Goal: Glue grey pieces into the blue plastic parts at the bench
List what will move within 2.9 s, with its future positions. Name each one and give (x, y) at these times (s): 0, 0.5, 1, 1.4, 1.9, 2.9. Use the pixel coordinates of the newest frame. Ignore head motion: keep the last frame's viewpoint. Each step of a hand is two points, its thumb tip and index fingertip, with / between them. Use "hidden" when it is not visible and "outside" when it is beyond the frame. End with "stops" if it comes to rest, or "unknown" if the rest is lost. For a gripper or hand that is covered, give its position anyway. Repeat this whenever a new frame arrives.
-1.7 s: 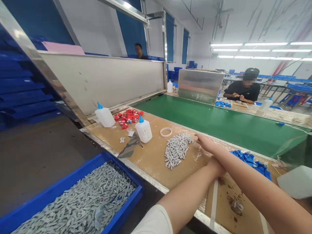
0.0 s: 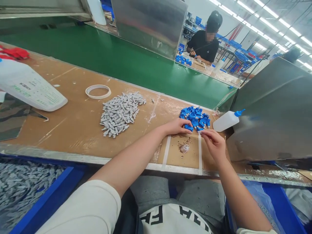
blue plastic part: (188, 127) (188, 129) (179, 129) (180, 129) (179, 128) hidden
small grey piece: (199, 133) (194, 131) (183, 129) (183, 131) hidden hidden
left hand: (192, 133)/(191, 130) (192, 134)/(191, 131) (176, 105)/(188, 115) (181, 110)/(188, 119) (183, 113)/(187, 119) (190, 128)/(192, 111)
right hand: (203, 136)/(200, 134) (195, 133)/(192, 132) (184, 130)/(187, 136) (183, 130)/(185, 137) (183, 128)/(185, 133) (193, 128)/(205, 117)

